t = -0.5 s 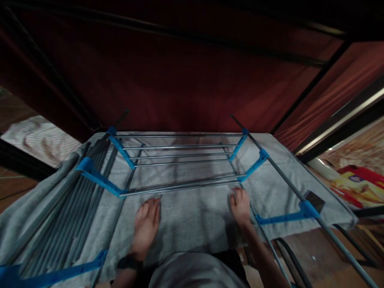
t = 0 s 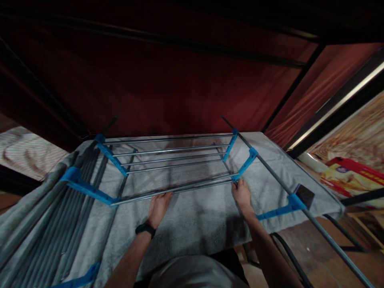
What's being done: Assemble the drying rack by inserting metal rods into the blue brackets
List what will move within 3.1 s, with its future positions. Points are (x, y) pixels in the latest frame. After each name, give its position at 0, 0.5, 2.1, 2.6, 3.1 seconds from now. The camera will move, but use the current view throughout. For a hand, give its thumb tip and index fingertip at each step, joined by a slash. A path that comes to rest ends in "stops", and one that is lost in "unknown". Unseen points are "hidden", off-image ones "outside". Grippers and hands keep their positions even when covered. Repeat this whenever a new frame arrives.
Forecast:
left hand: (170, 195)/(174, 193) (169, 194)/(174, 195) (159, 203)/(160, 195) (141, 194)/(149, 192) (144, 193)/(152, 196)
right hand: (235, 185)/(237, 181) (234, 182)/(236, 180) (230, 192)/(232, 179) (218, 183)/(215, 178) (200, 186)/(193, 183)

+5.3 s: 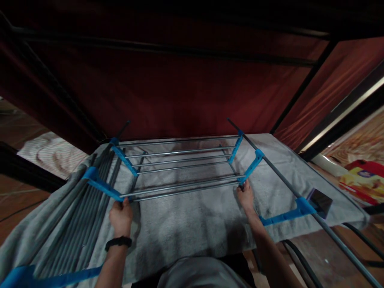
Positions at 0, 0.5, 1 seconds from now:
left hand: (128, 199)/(126, 205) (129, 202)/(129, 203) (128, 207)/(119, 201)

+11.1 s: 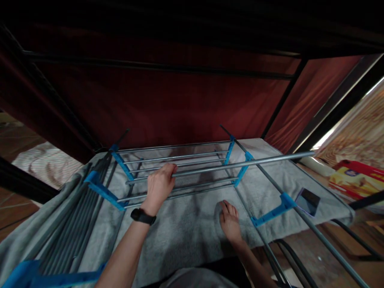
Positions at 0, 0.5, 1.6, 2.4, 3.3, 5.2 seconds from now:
gray metal rod: (215, 168) (185, 212) (187, 218) (187, 213) (185, 215) (189, 217)
left hand: (170, 174)/(176, 171) (161, 218)/(170, 212) (176, 224)/(177, 221) (173, 218)/(176, 216) (173, 222)/(172, 211) (126, 209)/(124, 211)
right hand: (224, 214)/(219, 204) (225, 209)/(226, 206) (219, 214)/(216, 211) (216, 211)/(212, 206) (224, 204)/(221, 199) (238, 190)/(237, 187)

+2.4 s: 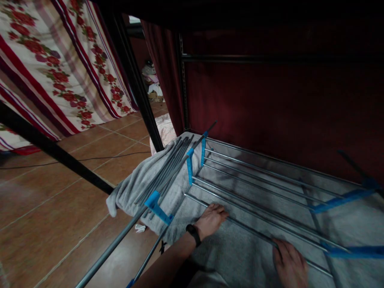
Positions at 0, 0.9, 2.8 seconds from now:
gray metal rod: (240, 225) (238, 226) (246, 235)
left hand: (226, 220)/(228, 219) (225, 223)/(227, 211) (193, 182)/(192, 183)
right hand: (276, 252)/(271, 241) (295, 257)/(290, 245) (331, 259)/(326, 250)

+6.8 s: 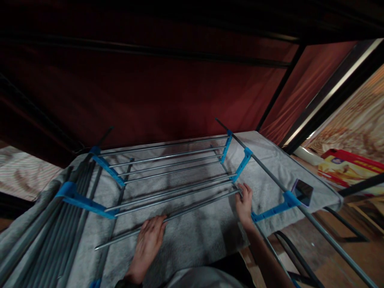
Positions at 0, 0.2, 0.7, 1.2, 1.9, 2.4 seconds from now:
gray metal rod: (180, 213) (178, 210) (176, 200) (177, 190) stops
left hand: (164, 224)/(168, 219) (163, 221)/(167, 215) (161, 211)/(164, 204) (163, 199)/(165, 193) (165, 195)/(167, 189) (164, 195)/(166, 190)
right hand: (237, 194)/(237, 186) (240, 185)/(241, 181) (238, 170)/(237, 169) (239, 158)/(237, 158) (237, 163)/(236, 164) (235, 164)/(235, 166)

